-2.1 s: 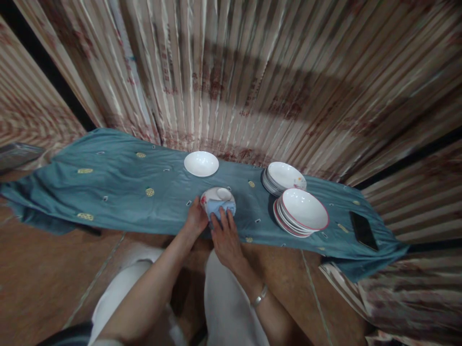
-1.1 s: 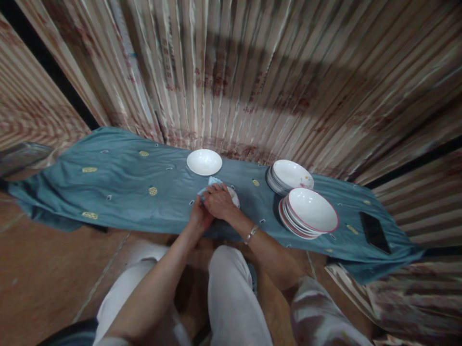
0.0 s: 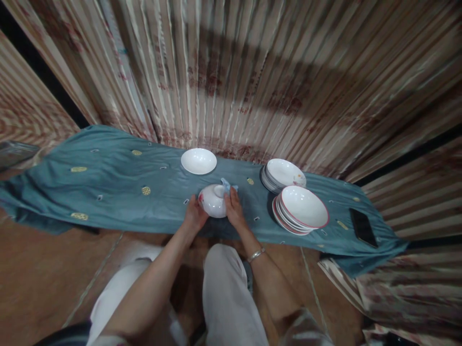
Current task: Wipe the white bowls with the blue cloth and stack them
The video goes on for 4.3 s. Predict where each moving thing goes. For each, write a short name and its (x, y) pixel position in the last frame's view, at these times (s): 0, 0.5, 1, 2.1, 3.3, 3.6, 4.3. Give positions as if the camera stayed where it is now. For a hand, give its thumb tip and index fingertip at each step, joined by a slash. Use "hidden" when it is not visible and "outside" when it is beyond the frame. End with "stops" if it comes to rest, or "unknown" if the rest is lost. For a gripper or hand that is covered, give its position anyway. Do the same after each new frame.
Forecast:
light blue cloth: (229, 187) (231, 203) (222, 209) (205, 192) (219, 186) (229, 189) (224, 223)
left hand: (196, 195)/(207, 188) (196, 195)/(208, 188) (196, 195)/(208, 188) (194, 196)/(204, 194) (193, 196)/(205, 191) (196, 195)/(207, 189) (206, 195)/(210, 187)
right hand: (226, 194)/(228, 186) (216, 214)/(229, 201) (206, 229)/(213, 211) (201, 210)/(197, 208) (224, 182)/(217, 185) (233, 194)/(228, 189) (230, 225)/(222, 219)

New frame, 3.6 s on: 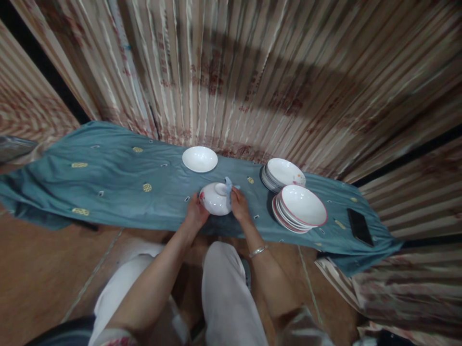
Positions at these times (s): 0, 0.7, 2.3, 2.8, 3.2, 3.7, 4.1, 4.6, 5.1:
white bowl with red flower: (216, 199) (220, 200) (239, 198) (235, 198) (234, 201) stops
light blue cloth: (230, 187) (224, 221) (243, 221) (241, 221) (238, 223) (246, 208) (236, 187) (224, 195) (248, 233)
left hand: (197, 193)/(208, 187) (207, 193)/(211, 185) (221, 198)/(218, 194) (222, 203)/(219, 196) (220, 205)/(218, 197) (225, 207)/(218, 196) (226, 208)/(220, 196) (226, 210)/(220, 198) (223, 212)/(217, 199)
right hand: (233, 193)/(228, 187) (231, 223)/(223, 216) (240, 208)/(239, 218) (239, 209)/(237, 217) (242, 211)/(239, 214) (250, 196)/(248, 199) (237, 178)/(237, 177) (225, 197)/(224, 186) (246, 222)/(237, 225)

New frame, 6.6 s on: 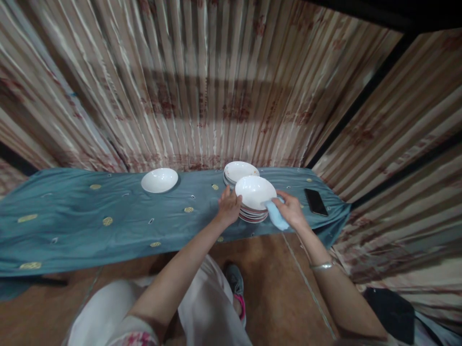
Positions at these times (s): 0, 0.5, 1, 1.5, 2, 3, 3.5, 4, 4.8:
white bowl with pink and blue pattern: (160, 180) (160, 180) (160, 180) (160, 180) (160, 180) (159, 182) (177, 198) (181, 206) (182, 205)
light blue cloth: (276, 214) (277, 214) (277, 215) (279, 215) (211, 241) (174, 199) (192, 221) (196, 212) (181, 210)
right hand: (274, 198)/(270, 193) (272, 199)/(268, 194) (271, 200)/(268, 197) (277, 199)/(278, 194) (204, 221)/(201, 222) (175, 191)/(175, 183) (193, 211)/(194, 202) (199, 203)/(199, 196) (186, 216)/(176, 216)

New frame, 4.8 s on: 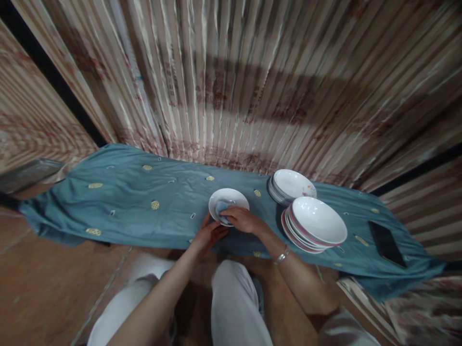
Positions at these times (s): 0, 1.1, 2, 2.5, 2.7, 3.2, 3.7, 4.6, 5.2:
light blue cloth: (223, 210) (235, 196) (221, 212) (222, 196) (230, 195) (234, 211) (221, 212) stops
right hand: (227, 218)/(217, 214) (237, 204)/(232, 204) (223, 215)/(213, 213) (225, 205)/(217, 197) (231, 204)/(227, 201) (235, 214)/(236, 217) (224, 214)/(217, 214) unknown

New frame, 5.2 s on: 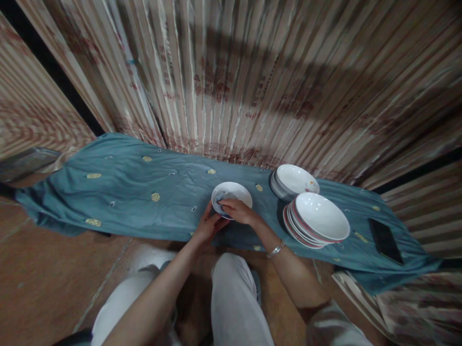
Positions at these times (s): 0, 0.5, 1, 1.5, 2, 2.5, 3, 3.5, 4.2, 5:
light blue cloth: (222, 204) (226, 186) (237, 197) (225, 208) (230, 206) (234, 205) (225, 209) (218, 190) (240, 202) (255, 216)
right hand: (223, 208)/(215, 205) (226, 197)/(221, 189) (240, 205)/(239, 206) (226, 208)/(224, 213) unknown

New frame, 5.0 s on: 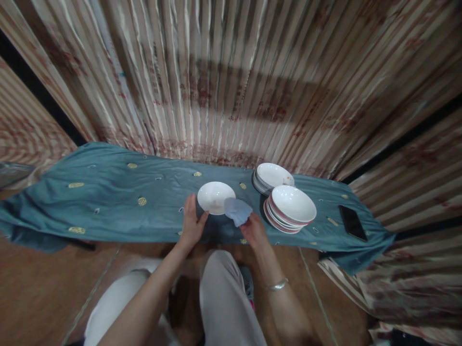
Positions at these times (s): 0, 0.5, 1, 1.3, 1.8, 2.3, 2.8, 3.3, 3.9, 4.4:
light blue cloth: (238, 210) (243, 213) (231, 200) (215, 190) (207, 180) (217, 183) (227, 197) (217, 210) (197, 198) (198, 190)
right hand: (242, 209)/(234, 205) (248, 211)/(244, 206) (232, 199)/(229, 193) (213, 201)/(210, 190) (202, 189)/(200, 186) (219, 183)/(213, 183) (219, 203)/(226, 194) (209, 226)/(210, 209) (197, 211)/(193, 212) (199, 193)/(198, 197)

